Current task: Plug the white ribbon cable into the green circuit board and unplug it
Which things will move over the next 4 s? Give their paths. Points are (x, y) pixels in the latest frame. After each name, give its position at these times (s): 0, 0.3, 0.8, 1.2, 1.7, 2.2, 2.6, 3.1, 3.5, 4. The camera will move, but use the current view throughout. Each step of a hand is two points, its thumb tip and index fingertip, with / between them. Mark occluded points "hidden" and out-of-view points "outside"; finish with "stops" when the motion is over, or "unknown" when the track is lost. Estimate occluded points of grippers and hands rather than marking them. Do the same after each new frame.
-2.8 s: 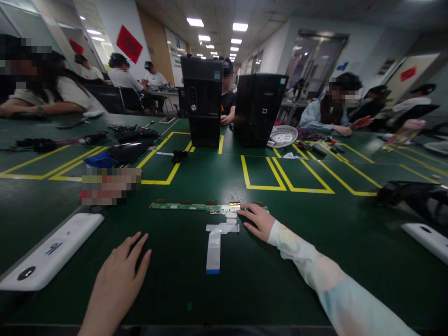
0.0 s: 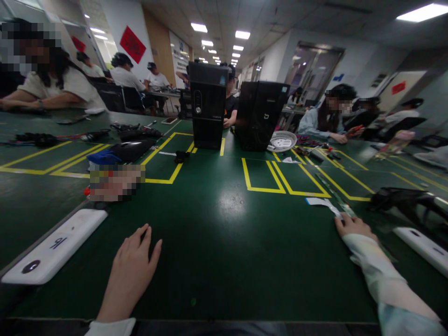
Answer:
long green circuit board: (341, 210) (344, 203) (342, 203) (342, 203) (342, 203) (342, 203) (342, 203) (344, 204) (334, 212) (318, 224)
white ribbon cable with blue tip: (321, 212) (322, 200) (316, 206) (249, 220) (171, 264) stops

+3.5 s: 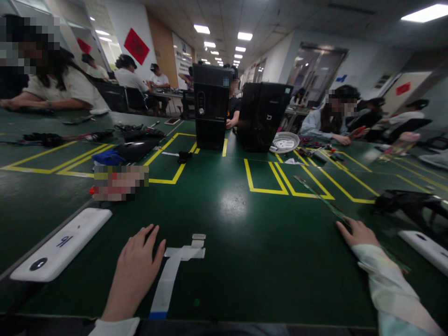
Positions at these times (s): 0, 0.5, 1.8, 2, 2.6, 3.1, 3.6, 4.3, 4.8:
long green circuit board: (337, 214) (321, 225) (215, 209) (216, 209) (220, 208) (220, 208) (220, 203) stops
white ribbon cable with blue tip: (172, 266) (172, 266) (172, 266) (172, 266) (171, 267) (209, 253) (219, 244) stops
left hand: (163, 242)/(155, 229) (163, 242)/(155, 228) (162, 242)/(151, 229) (162, 241)/(152, 228) (186, 263)/(197, 245) (229, 264)/(235, 243) (244, 254)/(242, 230) (244, 253)/(242, 229) (243, 249)/(242, 228)
right hand: (337, 222)/(340, 220) (343, 243)/(337, 235) (228, 227)/(223, 217) (233, 226)/(227, 215) (246, 227)/(240, 216) stops

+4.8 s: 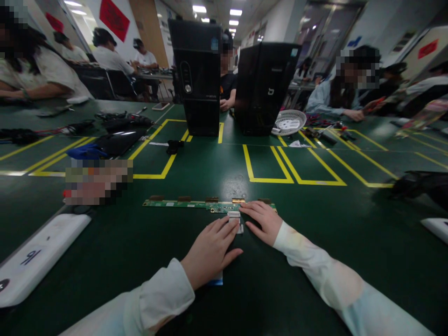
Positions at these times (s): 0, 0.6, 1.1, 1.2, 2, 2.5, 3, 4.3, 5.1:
long green circuit board: (209, 205) (209, 205) (209, 206) (209, 206) (209, 206) (209, 208) (211, 209) (258, 224) (379, 235)
white ribbon cable with blue tip: (216, 244) (216, 243) (216, 242) (216, 242) (215, 240) (214, 240) (214, 240) (260, 261) (350, 235)
left hand: (242, 251)/(241, 226) (241, 248)/(240, 224) (240, 245)/(242, 223) (239, 244)/(242, 223) (242, 244)/(242, 222) (241, 242)/(241, 220) (170, 255)/(175, 231) (168, 248)/(167, 227) (168, 248)/(165, 227)
right hand: (247, 222)/(238, 210) (247, 223)/(238, 210) (248, 223)/(238, 211) (248, 224)/(239, 210) (248, 224)/(238, 210) (247, 223)/(238, 209) (247, 222)/(237, 209) (291, 266)/(278, 239) (384, 270)/(368, 258)

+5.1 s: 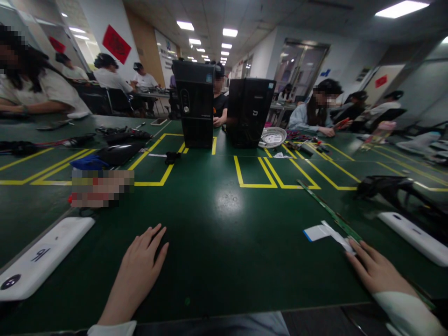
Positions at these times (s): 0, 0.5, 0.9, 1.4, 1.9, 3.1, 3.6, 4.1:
long green circuit board: (342, 225) (341, 211) (341, 201) (341, 201) (341, 201) (341, 201) (341, 201) (344, 205)
white ribbon cable with blue tip: (326, 231) (326, 218) (327, 209) (327, 209) (265, 214) (180, 262) stops

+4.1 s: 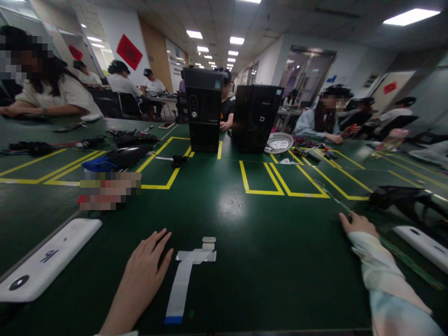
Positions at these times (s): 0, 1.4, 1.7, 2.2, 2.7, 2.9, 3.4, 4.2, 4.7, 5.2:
long green circuit board: (356, 216) (252, 210) (225, 212) (210, 215) stops
white ribbon cable with blue tip: (185, 270) (185, 270) (185, 270) (185, 270) (185, 270) (185, 270) (183, 270) (218, 249) stops
left hand: (170, 251)/(168, 234) (172, 251)/(170, 234) (171, 251)/(170, 234) (171, 250)/(170, 234) (171, 250)/(170, 234) (171, 252)/(169, 234) (200, 274)/(211, 247) (239, 251)/(240, 231) stops
right hand: (340, 212)/(349, 214) (261, 229)/(253, 219) (234, 229)/(226, 222) (218, 234)/(211, 226) (248, 224)/(238, 218) (250, 226)/(241, 219) (249, 227)/(241, 219) (248, 228)/(240, 219) (256, 239)/(243, 231) (276, 257)/(262, 246)

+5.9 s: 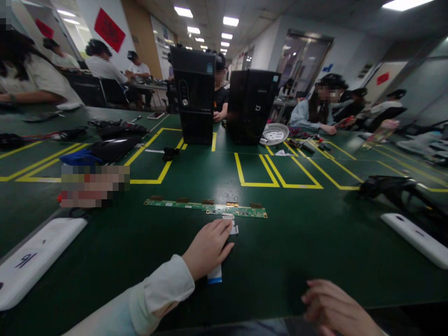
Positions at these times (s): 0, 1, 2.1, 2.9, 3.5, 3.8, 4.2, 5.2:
left hand: (234, 244)/(237, 226) (235, 245)/(236, 226) (234, 244)/(234, 225) (235, 241)/(234, 223) (234, 242)/(235, 223) (236, 245)/(235, 223) (233, 241)/(236, 221) (137, 254)/(134, 240)

